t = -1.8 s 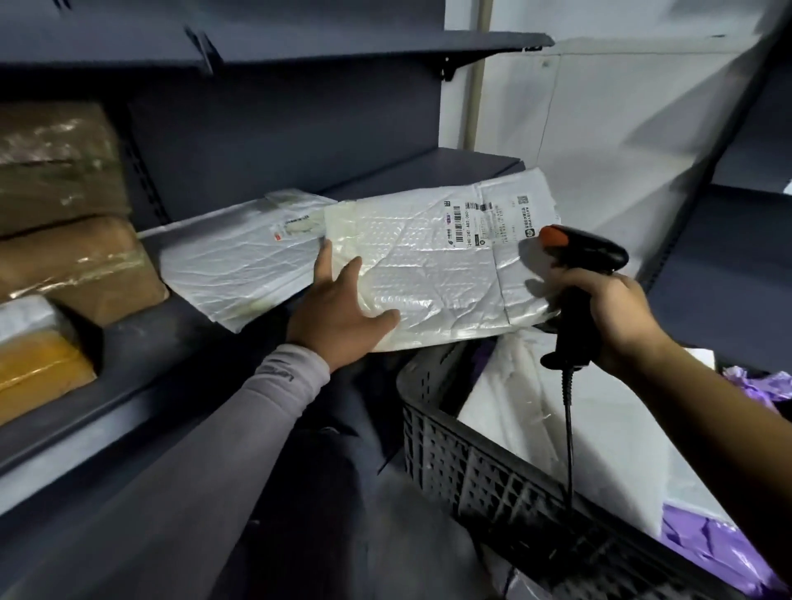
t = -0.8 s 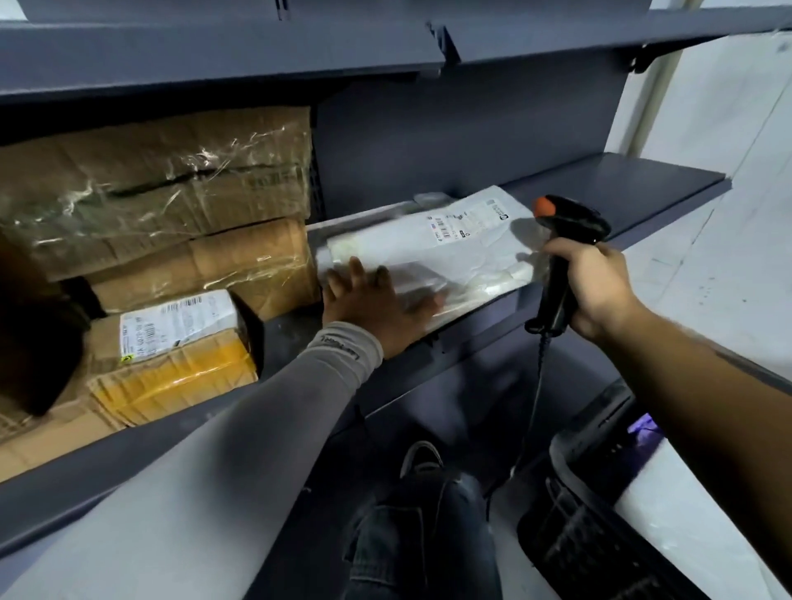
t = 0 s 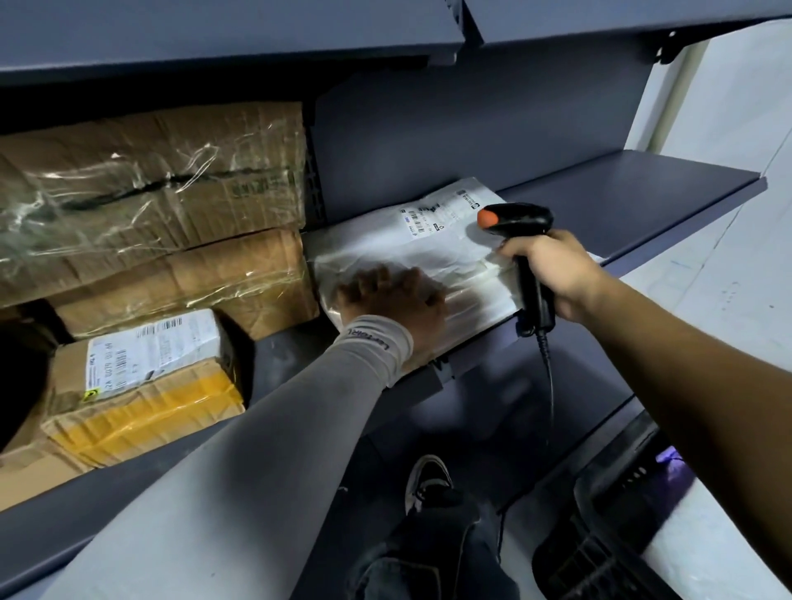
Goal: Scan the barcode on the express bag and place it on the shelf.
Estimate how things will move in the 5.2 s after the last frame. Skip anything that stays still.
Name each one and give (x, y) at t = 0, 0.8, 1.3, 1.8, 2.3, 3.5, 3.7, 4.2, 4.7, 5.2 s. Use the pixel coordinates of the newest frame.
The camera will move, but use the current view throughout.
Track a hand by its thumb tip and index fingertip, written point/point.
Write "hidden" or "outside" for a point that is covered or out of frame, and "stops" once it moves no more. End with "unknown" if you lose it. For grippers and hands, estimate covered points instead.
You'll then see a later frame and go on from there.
black barcode scanner with orange tip: (526, 247) (785, 343) outside outside outside outside outside outside outside outside
white padded mailer with white label: (415, 247) (575, 289) stops
white bubble mailer with yellow logo: (712, 550) (712, 550) (712, 550) (712, 550) (761, 589) outside outside outside outside outside
left hand: (437, 298)/(413, 288) (655, 400)/(608, 333) outside outside (784, 562)/(747, 495) (768, 512)/(778, 484) (774, 510)/(789, 487) (749, 460)/(785, 463) (783, 479)/outside outside/(790, 429)
right hand: (503, 253)/(500, 253) (724, 342)/(717, 326) outside outside outside outside outside outside outside outside

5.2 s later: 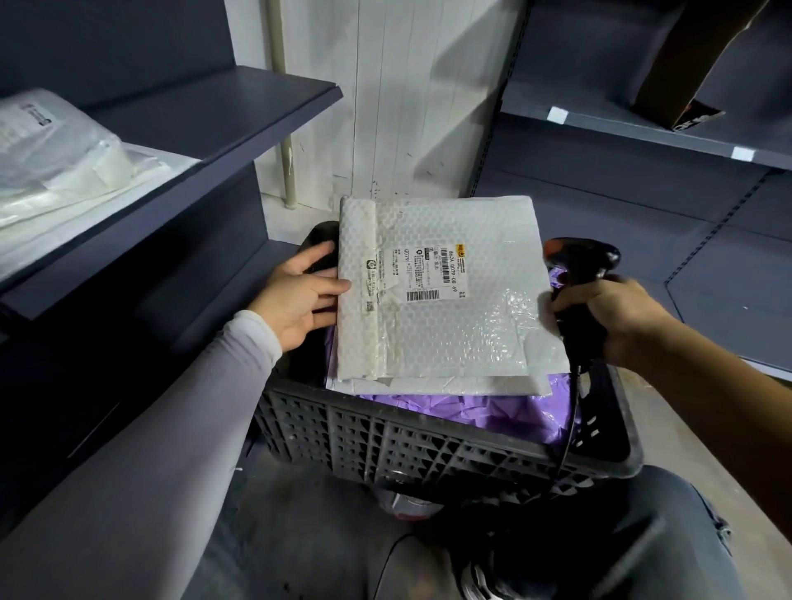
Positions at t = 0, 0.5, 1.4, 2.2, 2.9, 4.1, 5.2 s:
black barcode scanner with orange tip: (580, 282) (570, 281) (463, 318) (497, 297) (461, 267) (178, 125) (328, 182)
white bubble mailer with yellow logo: (445, 288) (433, 278) (407, 262) (402, 253) (350, 262) (2, 155) (101, 159)
left hand: (349, 287)/(340, 245) (349, 292)/(345, 271) (340, 286)/(338, 270) (334, 278)/(335, 261) (263, 273)/(263, 247) outside (253, 228)/(214, 191)
right hand: (554, 313)/(555, 293) (540, 306)/(544, 287) (435, 338)/(441, 326) (461, 300)/(465, 288) (436, 275)/(438, 275) (138, 142)/(141, 138) (303, 196)/(298, 186)

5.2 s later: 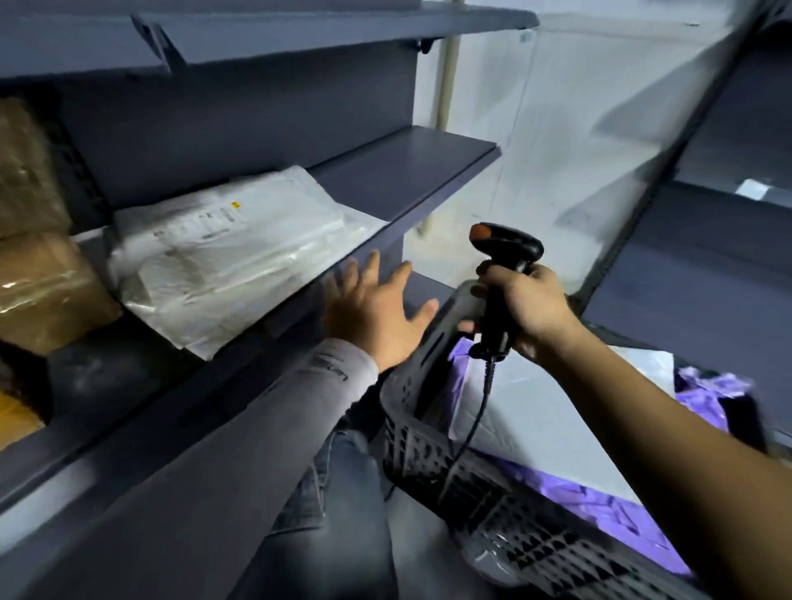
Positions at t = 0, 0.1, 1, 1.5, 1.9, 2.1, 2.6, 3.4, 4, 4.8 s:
black barcode scanner with orange tip: (502, 272) (540, 293) (692, 430) (684, 441) (687, 440) (691, 438) (718, 429) (692, 470) (720, 485) (701, 432)
flat white mailer with yellowish label: (551, 421) (551, 421) (559, 405) (561, 408) (558, 408) (558, 406) (566, 378) (532, 403) (568, 425) (526, 437)
left hand: (435, 302)/(407, 264) (471, 324)/(445, 282) (514, 387)/(492, 365) (475, 376)/(476, 355) (472, 378)/(484, 355) (473, 369)/(487, 360) (459, 349)/(459, 336) (393, 378)/(399, 379) (412, 398)/(414, 391) (404, 390)/(412, 374)
right hand: (479, 281)/(476, 271) (516, 301)/(509, 284) (657, 430)/(650, 407) (647, 439)/(651, 433) (654, 435)/(655, 433) (658, 431)/(659, 426) (683, 429)/(679, 438) (671, 442)/(657, 437) (698, 448)/(679, 429) (654, 442)/(653, 400)

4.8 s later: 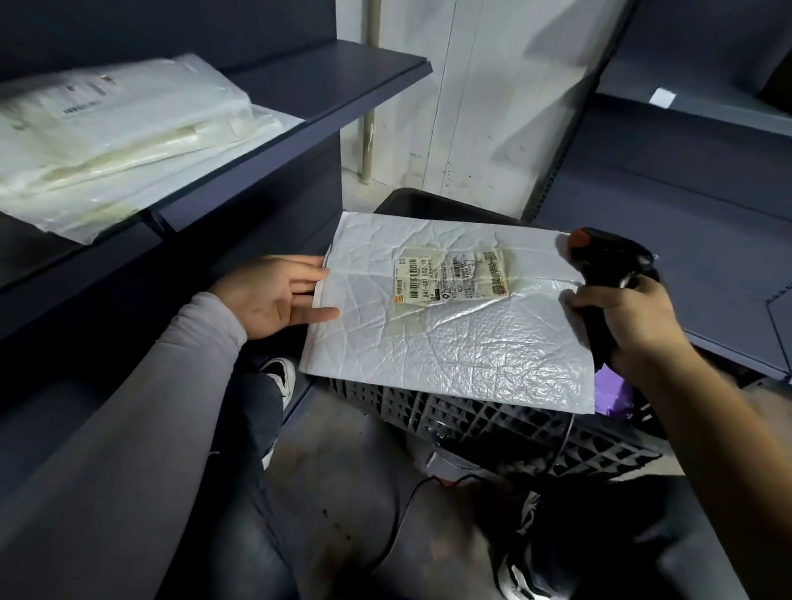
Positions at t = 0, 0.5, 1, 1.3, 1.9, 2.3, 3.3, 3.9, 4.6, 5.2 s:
black barcode scanner with orange tip: (604, 278) (592, 265) (579, 260) (573, 261) (480, 277) (428, 284) (518, 296) (518, 275) (409, 129) (285, 98)
flat white mailer with yellowish label: (452, 309) (425, 263) (419, 285) (413, 274) (375, 261) (372, 261) (373, 255) (370, 256) (223, 88) (105, 78)
left hand: (328, 278)/(337, 267) (309, 252)/(314, 239) (317, 279)/(319, 265) (313, 263)/(313, 256) (288, 256)/(286, 247) (287, 259)/(286, 247) (285, 259)/(277, 247) (275, 294)/(274, 271) (119, 154)/(38, 55) (148, 161)/(93, 127)
right hand: (566, 295)/(564, 258) (562, 284)/(561, 264) (548, 290)/(541, 268) (541, 282)/(540, 262) (445, 289)/(448, 286) (396, 298)/(400, 296) (486, 290)/(471, 290) (492, 274)/(480, 262) (377, 129)/(365, 116) (257, 95)/(253, 87)

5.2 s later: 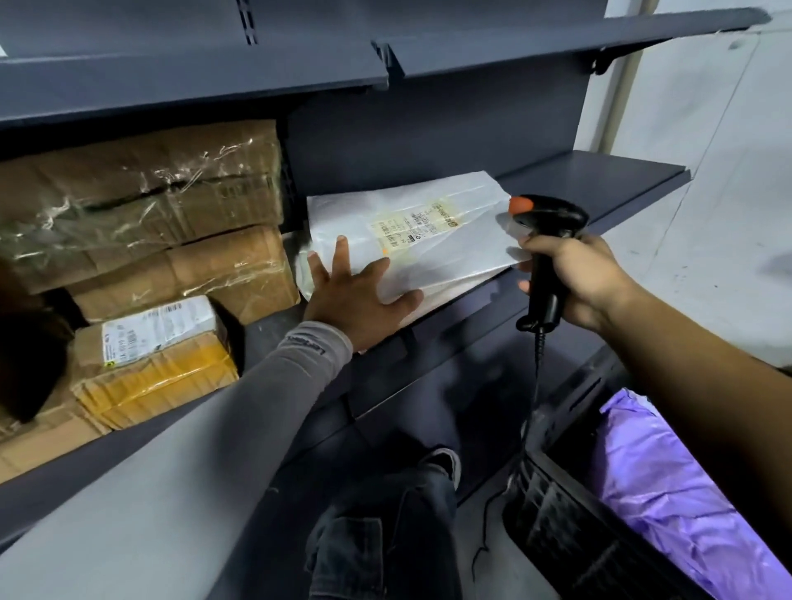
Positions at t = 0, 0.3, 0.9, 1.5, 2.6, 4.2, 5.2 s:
black barcode scanner with orange tip: (547, 245) (512, 235) (545, 254) outside outside outside outside
flat white mailer with yellowish label: (415, 238) (396, 236) (391, 235) stops
purple plastic express bag: (681, 495) (681, 495) (681, 495) (681, 495) (790, 567) outside outside
left hand: (420, 292)/(386, 257) (400, 270)/(372, 246) (407, 268)/(379, 240) (641, 385)/(598, 327) (727, 539)/(690, 449) (589, 288)/(613, 297) (575, 400)/(568, 374)
right hand: (521, 242)/(517, 233) (486, 238)/(479, 230) (511, 252)/(517, 247) (788, 378)/outside outside outside outside

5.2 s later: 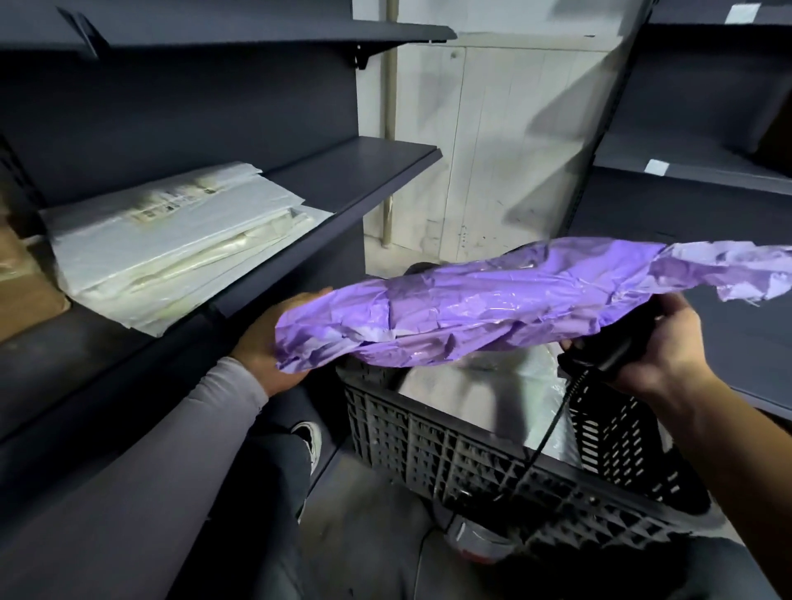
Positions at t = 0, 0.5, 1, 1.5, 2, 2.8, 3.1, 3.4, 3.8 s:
black barcode scanner with orange tip: (615, 340) (635, 324) (653, 309) (631, 296) (608, 285) (486, 354) (467, 370) (458, 375) (466, 377)
purple plastic express bag: (495, 307) (484, 345) (465, 357) (453, 345) (425, 280) (411, 318) (411, 322) stops
left hand: (316, 302)/(323, 292) (306, 294)/(334, 342) (332, 340)/(321, 342) (341, 339)/(345, 341) (319, 286)/(308, 269) (335, 300)/(335, 283) (334, 311)/(332, 292) (336, 312)/(337, 297) (338, 312)/(337, 300)

